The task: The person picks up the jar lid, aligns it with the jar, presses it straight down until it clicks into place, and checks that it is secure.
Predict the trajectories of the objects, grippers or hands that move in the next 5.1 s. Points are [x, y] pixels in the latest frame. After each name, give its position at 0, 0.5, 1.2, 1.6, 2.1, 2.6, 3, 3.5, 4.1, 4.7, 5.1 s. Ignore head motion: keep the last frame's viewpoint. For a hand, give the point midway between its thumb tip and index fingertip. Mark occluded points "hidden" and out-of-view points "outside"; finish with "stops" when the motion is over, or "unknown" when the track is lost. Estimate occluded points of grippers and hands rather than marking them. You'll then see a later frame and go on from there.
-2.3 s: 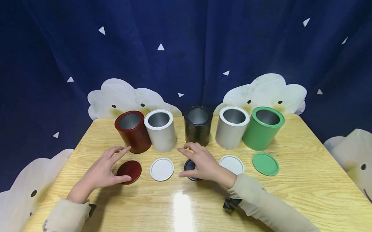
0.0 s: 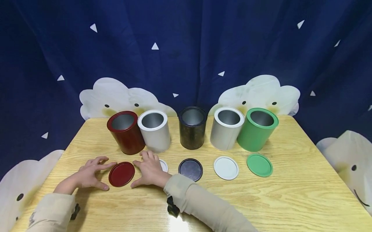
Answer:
dark red jar lid: [121, 174] [121, 174] [122, 174] [123, 171] [122, 167] [122, 164] [122, 163] [121, 161] [118, 154] [116, 146] [115, 139]
left hand: [116, 175] [118, 175] [118, 175] [118, 172] [117, 169] [116, 167] [115, 167] [115, 163] [110, 157] [107, 149] [106, 142]
right hand: [134, 174] [133, 175] [131, 175] [130, 170] [131, 167] [132, 164] [132, 162] [132, 159] [130, 153] [128, 145] [126, 139]

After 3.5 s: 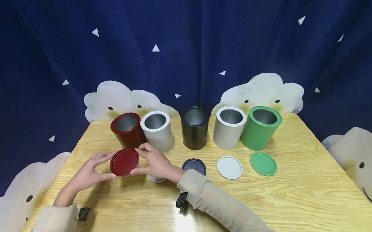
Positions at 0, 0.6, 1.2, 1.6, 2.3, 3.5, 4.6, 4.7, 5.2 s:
dark red jar lid: [124, 162] [122, 155] [120, 147] [118, 140] [117, 130] [120, 117] [124, 120] stops
left hand: [119, 164] [114, 158] [111, 151] [110, 143] [109, 134] [112, 120] [118, 123] stops
right hand: [135, 160] [133, 154] [131, 146] [129, 140] [129, 130] [129, 116] [132, 120] stops

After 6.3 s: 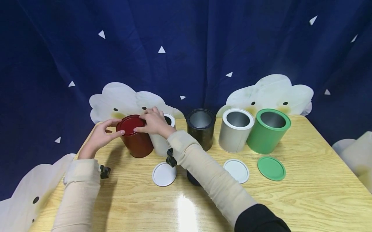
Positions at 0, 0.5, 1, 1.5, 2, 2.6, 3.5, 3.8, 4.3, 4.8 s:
left hand: [125, 126] [126, 126] [123, 127] [122, 128] [118, 125] [117, 130] [134, 146] [138, 149] [145, 154] [152, 162]
right hand: [138, 123] [139, 124] [138, 123] [137, 123] [136, 123] [142, 127] [159, 140] [163, 144] [168, 152] [172, 161]

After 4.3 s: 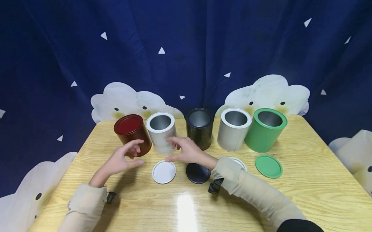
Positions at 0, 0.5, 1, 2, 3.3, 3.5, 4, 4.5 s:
white jar lid: [164, 172] [164, 172] [164, 172] [164, 172] [163, 170] [163, 168] [163, 165] [164, 161]
left hand: [145, 152] [152, 160] [156, 167] [160, 171] [160, 169] [160, 168] [159, 165] [160, 162]
right hand: [168, 150] [171, 159] [173, 167] [172, 169] [172, 169] [171, 168] [171, 165] [173, 159]

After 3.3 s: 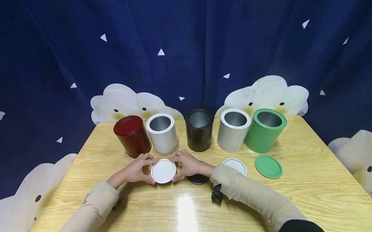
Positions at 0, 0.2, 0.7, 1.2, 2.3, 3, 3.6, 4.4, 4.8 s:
white jar lid: [163, 171] [163, 169] [163, 166] [164, 162] [164, 148] [161, 139] [159, 132] [159, 123] [158, 121]
left hand: [160, 170] [159, 169] [159, 166] [160, 162] [157, 149] [155, 142] [153, 135] [153, 125] [153, 124]
right hand: [172, 170] [171, 169] [171, 166] [172, 160] [171, 147] [170, 139] [168, 132] [166, 123] [165, 122]

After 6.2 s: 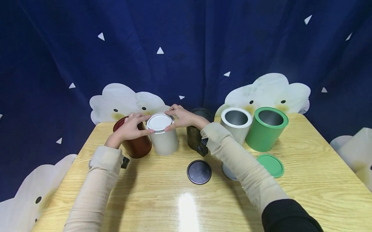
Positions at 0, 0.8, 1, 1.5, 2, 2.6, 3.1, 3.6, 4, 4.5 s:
left hand: [154, 124] [154, 124] [154, 124] [154, 125] [153, 125] [154, 123] [156, 122] [157, 124] [158, 127] [162, 130]
right hand: [167, 121] [168, 121] [168, 121] [168, 121] [169, 121] [169, 118] [172, 117] [175, 122] [179, 124] [187, 128]

